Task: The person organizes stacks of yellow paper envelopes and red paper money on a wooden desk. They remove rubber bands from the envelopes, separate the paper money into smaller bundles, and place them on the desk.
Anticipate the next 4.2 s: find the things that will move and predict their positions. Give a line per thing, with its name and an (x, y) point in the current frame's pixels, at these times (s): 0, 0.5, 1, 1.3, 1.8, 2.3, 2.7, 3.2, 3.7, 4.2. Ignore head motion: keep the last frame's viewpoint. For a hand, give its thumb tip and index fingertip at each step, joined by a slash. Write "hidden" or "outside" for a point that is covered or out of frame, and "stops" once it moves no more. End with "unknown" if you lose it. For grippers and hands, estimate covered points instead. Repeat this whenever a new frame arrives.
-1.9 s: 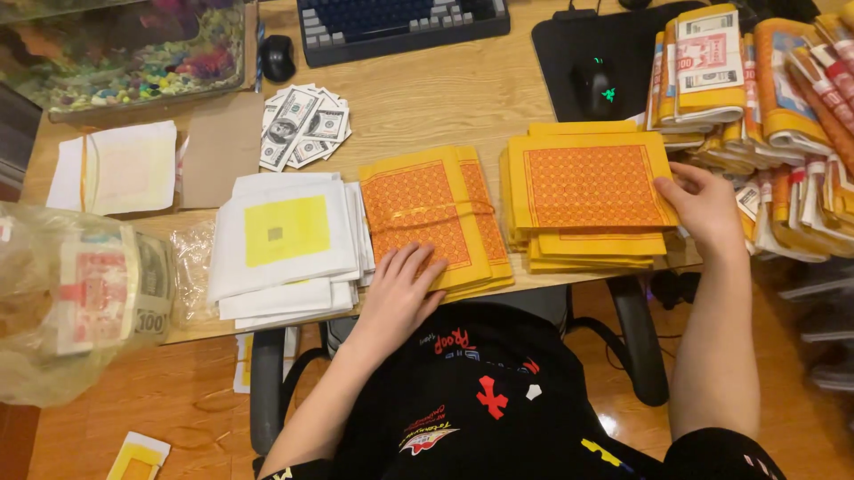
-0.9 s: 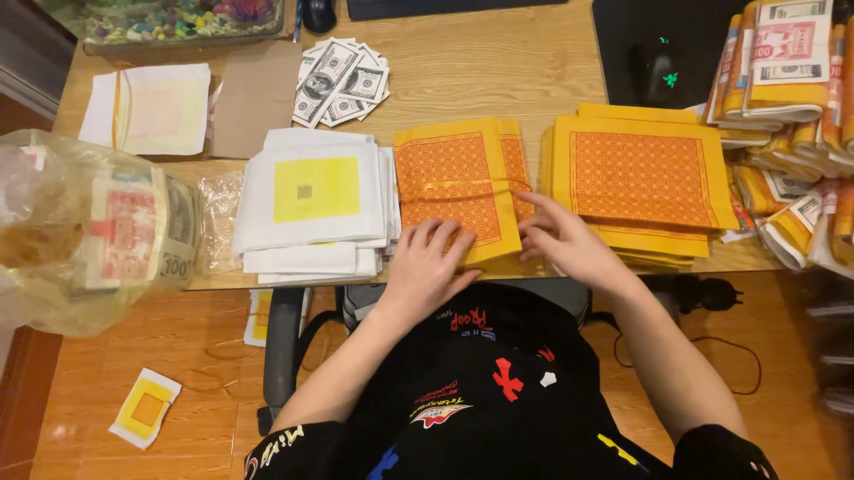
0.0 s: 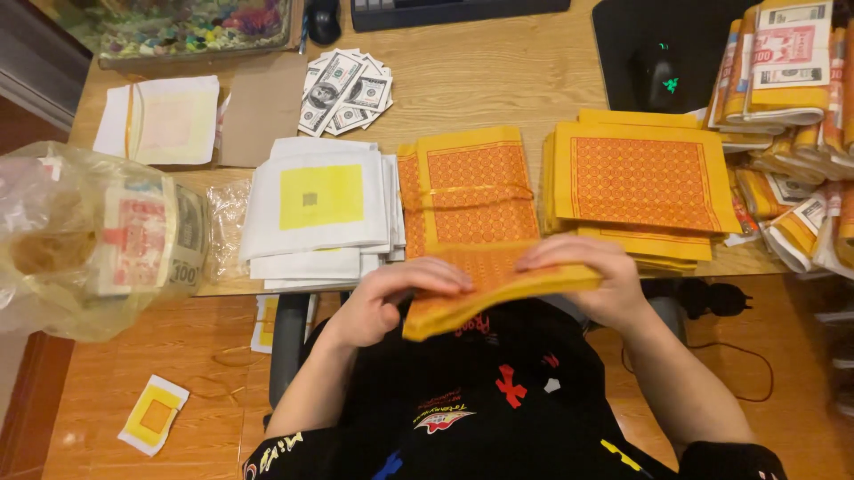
yellow and red patterned paper bundle: (496, 280) (478, 225) (486, 230) (500, 245) (499, 248) (503, 258) (510, 260) (497, 243) stops
left hand: (402, 324)/(463, 289) (482, 228)/(487, 199) (481, 240)/(476, 183) (491, 252)/(481, 192) (494, 257)/(465, 176) (502, 223)/(484, 160) (510, 263)/(495, 196) (458, 224)/(470, 175) (501, 265)/(472, 177) (508, 273)/(472, 176)
right hand: (533, 282)/(526, 267) (489, 277)/(491, 220) (483, 281)/(496, 222) (507, 267)/(515, 225) (504, 247)/(506, 219) (493, 270)/(484, 253) (509, 251)/(519, 215) (497, 238)/(498, 209) (504, 249)/(509, 217) (516, 239)/(536, 208)

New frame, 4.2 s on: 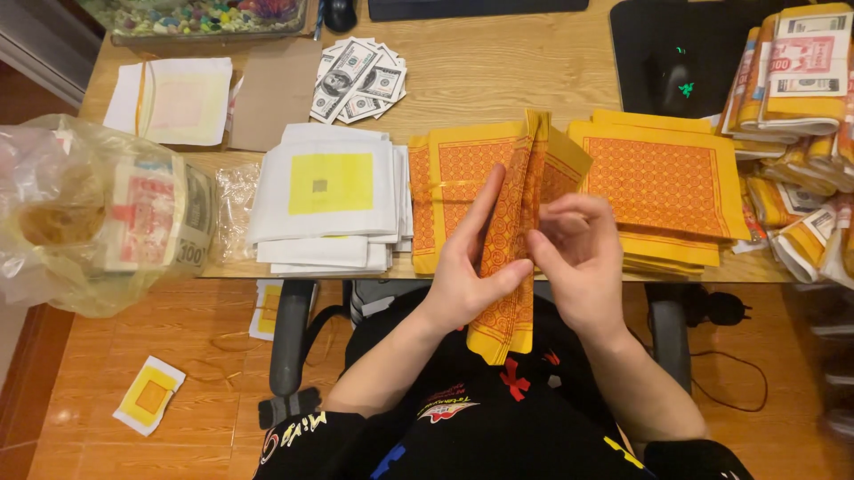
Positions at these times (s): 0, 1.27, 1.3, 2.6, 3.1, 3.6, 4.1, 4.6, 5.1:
yellow and red patterned paper bundle: (514, 233) (513, 236) (513, 236) (489, 240) (421, 196) (582, 121) (647, 156) (664, 179) (656, 177)
yellow and red patterned paper bundle: hidden hidden hidden (537, 229) (666, 176) (659, 176) hidden hidden hidden
left hand: (523, 264)/(491, 166) (524, 274)/(498, 173) (524, 274)/(498, 173) (481, 234)/(481, 186) (375, 194)/(378, 147) (547, 234)/(570, 149) (556, 271)/(580, 224) (502, 275)/(508, 237) (493, 266)/(493, 234)
right hand: (530, 231)/(552, 201) (525, 241)/(529, 224) (525, 241)/(529, 224) (508, 241)/(500, 228) (728, 162)/(733, 142) (743, 144)/(687, 150) (726, 161)/(738, 120) (737, 184)/(735, 168) (659, 210)/(650, 187)

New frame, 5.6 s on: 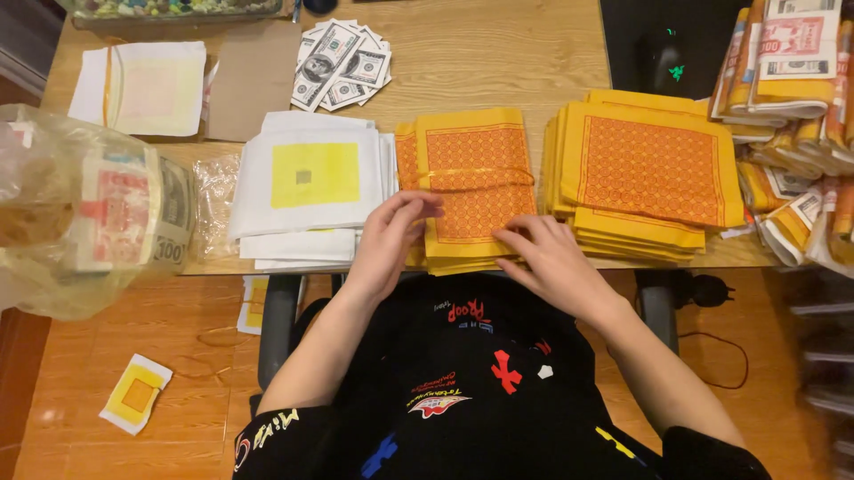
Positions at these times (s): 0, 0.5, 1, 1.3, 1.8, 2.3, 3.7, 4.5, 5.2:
yellow and red patterned paper bundle: (476, 184) (476, 187) (474, 205) (478, 225) (483, 259) (494, 314) (496, 215) stops
left hand: (420, 200)/(437, 196) (416, 191)/(434, 194) (417, 241)/(430, 243) (436, 265)/(458, 287) (463, 300)/(463, 306) (454, 353)/(465, 335) (524, 235)/(499, 177) (520, 231)/(495, 173) (515, 235)/(504, 185)
right hand: (501, 264)/(495, 237) (483, 245)/(492, 231) (505, 249)/(518, 245) (501, 278)/(513, 268) (554, 279)/(554, 286) (523, 290)/(509, 286) (512, 251)/(530, 176) (505, 251)/(521, 179) (526, 242)/(542, 182)

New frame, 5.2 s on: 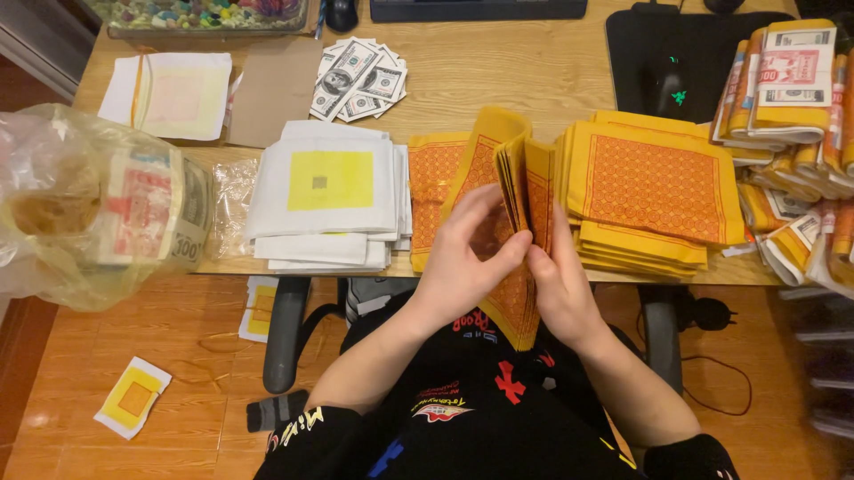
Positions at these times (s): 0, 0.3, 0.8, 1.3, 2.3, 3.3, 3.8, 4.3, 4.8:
yellow and red patterned paper bundle: (507, 220) (509, 202) (432, 204) (434, 207) (530, 230) (660, 180) stops
yellow and red patterned paper bundle: hidden hidden (681, 164) (656, 180) (661, 172) hidden hidden hidden hidden
yellow and red patterned paper bundle: (438, 191) (438, 191) (438, 191) (438, 191) (438, 191) (438, 191) (438, 191) (438, 191) (477, 185)
left hand: (527, 240)/(516, 192) (516, 228)/(517, 207) (408, 186)/(417, 177) (413, 186)/(422, 177) (561, 272)/(601, 263) (486, 279)/(496, 245) (478, 271)/(479, 245) (477, 272)/(480, 240) (471, 247)/(473, 240)
right hand: (536, 248)/(552, 192) (511, 255)/(529, 186) (750, 155)/(736, 157) (722, 152)/(731, 148) (566, 224)/(576, 192) (734, 185)/(734, 169) (753, 185)/(764, 155) (543, 257)/(536, 226) (550, 250)/(548, 211)

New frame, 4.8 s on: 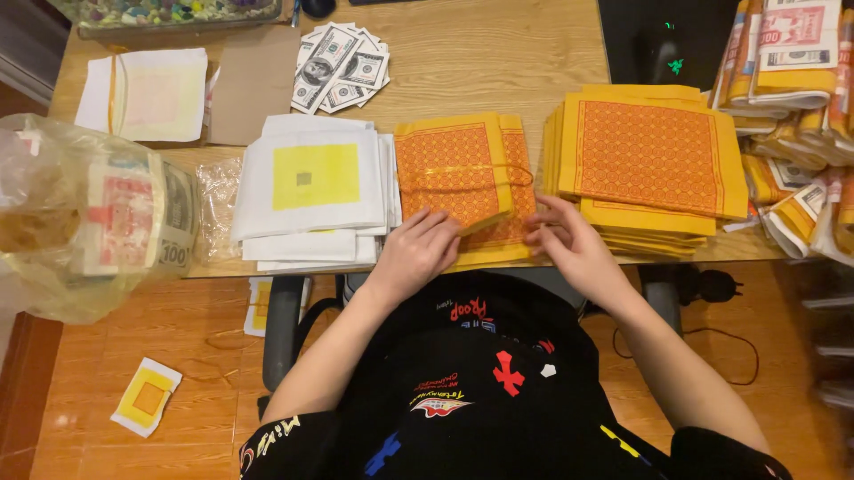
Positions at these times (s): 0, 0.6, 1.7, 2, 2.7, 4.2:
yellow and red patterned paper bundle: (452, 177) (474, 271) (491, 206) (499, 222) (497, 240) (498, 238)
left hand: (460, 237)/(461, 229) (484, 340)/(498, 315) (512, 266)/(488, 188) (507, 261)/(483, 178) (508, 257)/(473, 172) (497, 257)/(475, 182)
right hand: (542, 235)/(538, 195) (514, 294)/(506, 266) (498, 241)/(502, 202) (509, 236)/(506, 209) (504, 219)/(500, 200) (502, 221)/(501, 200)

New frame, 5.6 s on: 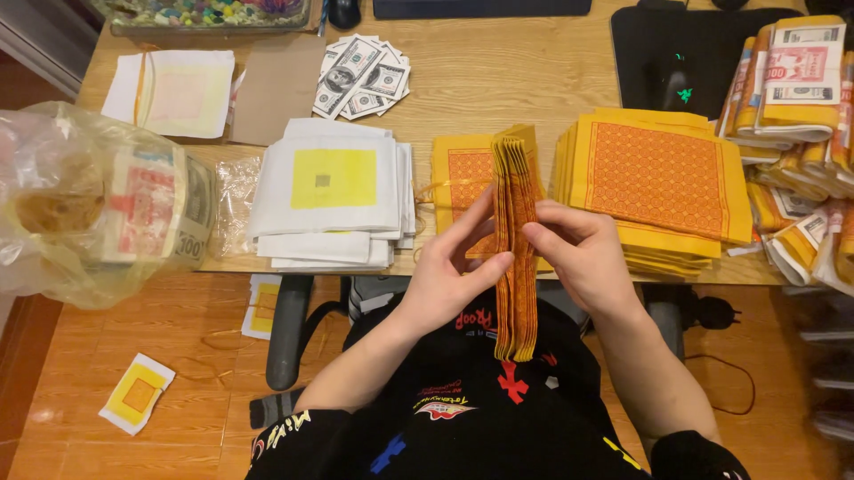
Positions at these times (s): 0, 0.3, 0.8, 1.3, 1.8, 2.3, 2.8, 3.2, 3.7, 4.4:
yellow and red patterned paper bundle: (515, 240) (501, 243) (466, 213) (521, 172) (685, 135) (668, 173) stops
yellow and red patterned paper bundle: hidden (532, 246) (679, 185) (669, 165) hidden hidden hidden hidden hidden hidden
yellow and red patterned paper bundle: (464, 181) (464, 181) (464, 181) (464, 181) (464, 181) (464, 181) (464, 181) (497, 196) (565, 176) (586, 311)
yellow ribbon tie: (451, 185) (451, 185) (451, 185) (451, 185) (451, 185) (451, 185) (451, 185) (451, 185) (529, 183) hidden
left hand: (513, 262)/(491, 190) (490, 233)/(505, 210) (430, 197)/(444, 183) (486, 262)/(508, 220) (541, 286)/(565, 252) (503, 279)/(514, 243) (492, 259)/(497, 252) (490, 263)/(497, 251) (447, 180)/(453, 171) (150, 369)/(122, 372)
right hand: (523, 226)/(525, 216) (523, 224)/(530, 210) (745, 165)/(722, 157) (677, 184)/(598, 170) (767, 142)/(773, 113) (771, 172)/(802, 146) (554, 259)/(554, 235) (520, 237)/(518, 211) (630, 255)/(624, 209) (638, 287)/(602, 276)

